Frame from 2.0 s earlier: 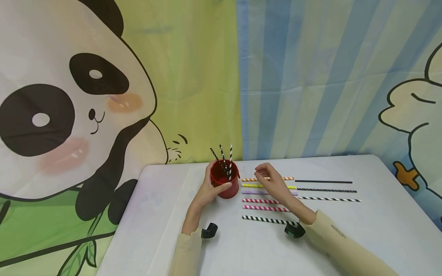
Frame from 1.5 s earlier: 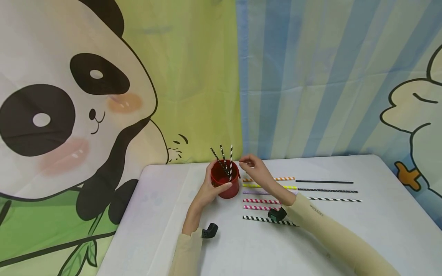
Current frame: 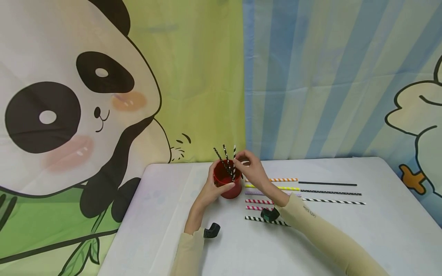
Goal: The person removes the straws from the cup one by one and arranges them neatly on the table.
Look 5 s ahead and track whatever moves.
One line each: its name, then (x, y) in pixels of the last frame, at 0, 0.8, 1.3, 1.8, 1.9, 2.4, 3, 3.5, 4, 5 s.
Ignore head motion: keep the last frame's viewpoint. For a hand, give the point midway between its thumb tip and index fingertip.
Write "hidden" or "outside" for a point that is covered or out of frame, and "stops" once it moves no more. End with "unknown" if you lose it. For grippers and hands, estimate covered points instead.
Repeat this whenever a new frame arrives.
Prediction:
black and white striped straw: (234, 165) (236, 165) (240, 162) (251, 160) (254, 161) (271, 180) (285, 194) (302, 198) (321, 201) (338, 212)
right hand: (232, 160) (235, 159) (241, 155) (253, 156) (255, 159) (259, 181) (269, 195) (284, 198) (302, 203) (322, 211)

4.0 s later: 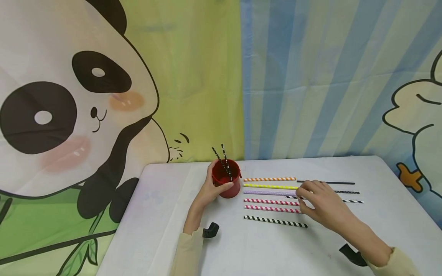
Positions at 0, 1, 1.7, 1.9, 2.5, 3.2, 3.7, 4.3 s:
black and white striped straw: (319, 200) (337, 211) stops
right hand: (300, 202) (320, 210) (320, 212) (321, 212) (316, 209) (293, 199) (272, 188) (251, 173)

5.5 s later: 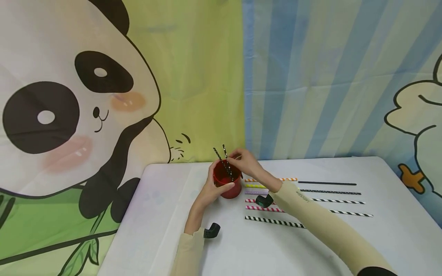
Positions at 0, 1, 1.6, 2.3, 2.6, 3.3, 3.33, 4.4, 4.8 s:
black straw with large white motifs: (228, 164) (231, 162) (236, 162) (241, 155) (246, 151) (259, 163) (259, 164) (285, 196) (303, 198)
right hand: (226, 159) (228, 158) (234, 156) (243, 149) (247, 146) (259, 155) (260, 156) (270, 196) (286, 198)

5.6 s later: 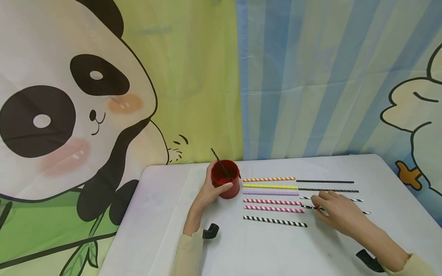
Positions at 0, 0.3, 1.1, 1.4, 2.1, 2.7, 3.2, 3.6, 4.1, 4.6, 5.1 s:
black straw with large white motifs: (333, 212) (337, 217) (340, 219) stops
right hand: (317, 211) (320, 216) (322, 220) (322, 219) (316, 215) (301, 211) (289, 202) (278, 192) (255, 179) (237, 165) (224, 158)

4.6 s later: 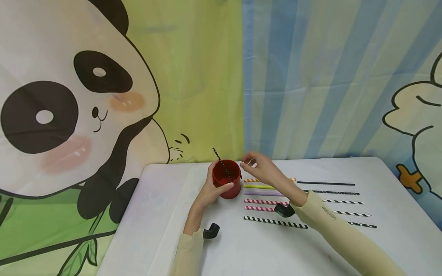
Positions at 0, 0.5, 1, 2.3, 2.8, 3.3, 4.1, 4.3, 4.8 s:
black straw with tiny white dots: (222, 163) (222, 163) (222, 164) (227, 163) (230, 161) (233, 160) (238, 153) (240, 152) (250, 157)
right hand: (239, 165) (226, 158) (220, 161) (223, 159) (226, 158) (230, 155) (237, 149) (239, 149) (249, 155)

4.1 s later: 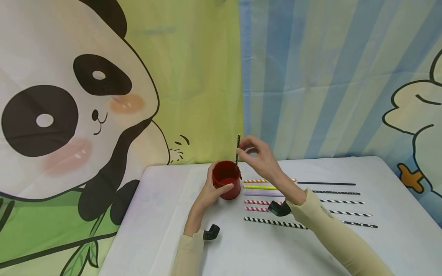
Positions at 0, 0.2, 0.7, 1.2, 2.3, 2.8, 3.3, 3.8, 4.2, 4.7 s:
black straw with tiny white dots: (238, 154) (239, 153) (249, 157) (267, 174) (296, 191) (319, 204) (342, 222) (345, 229) stops
right hand: (236, 150) (238, 150) (248, 155) (254, 175) (280, 192) (302, 204) (324, 220) (330, 228) (329, 231) (328, 230)

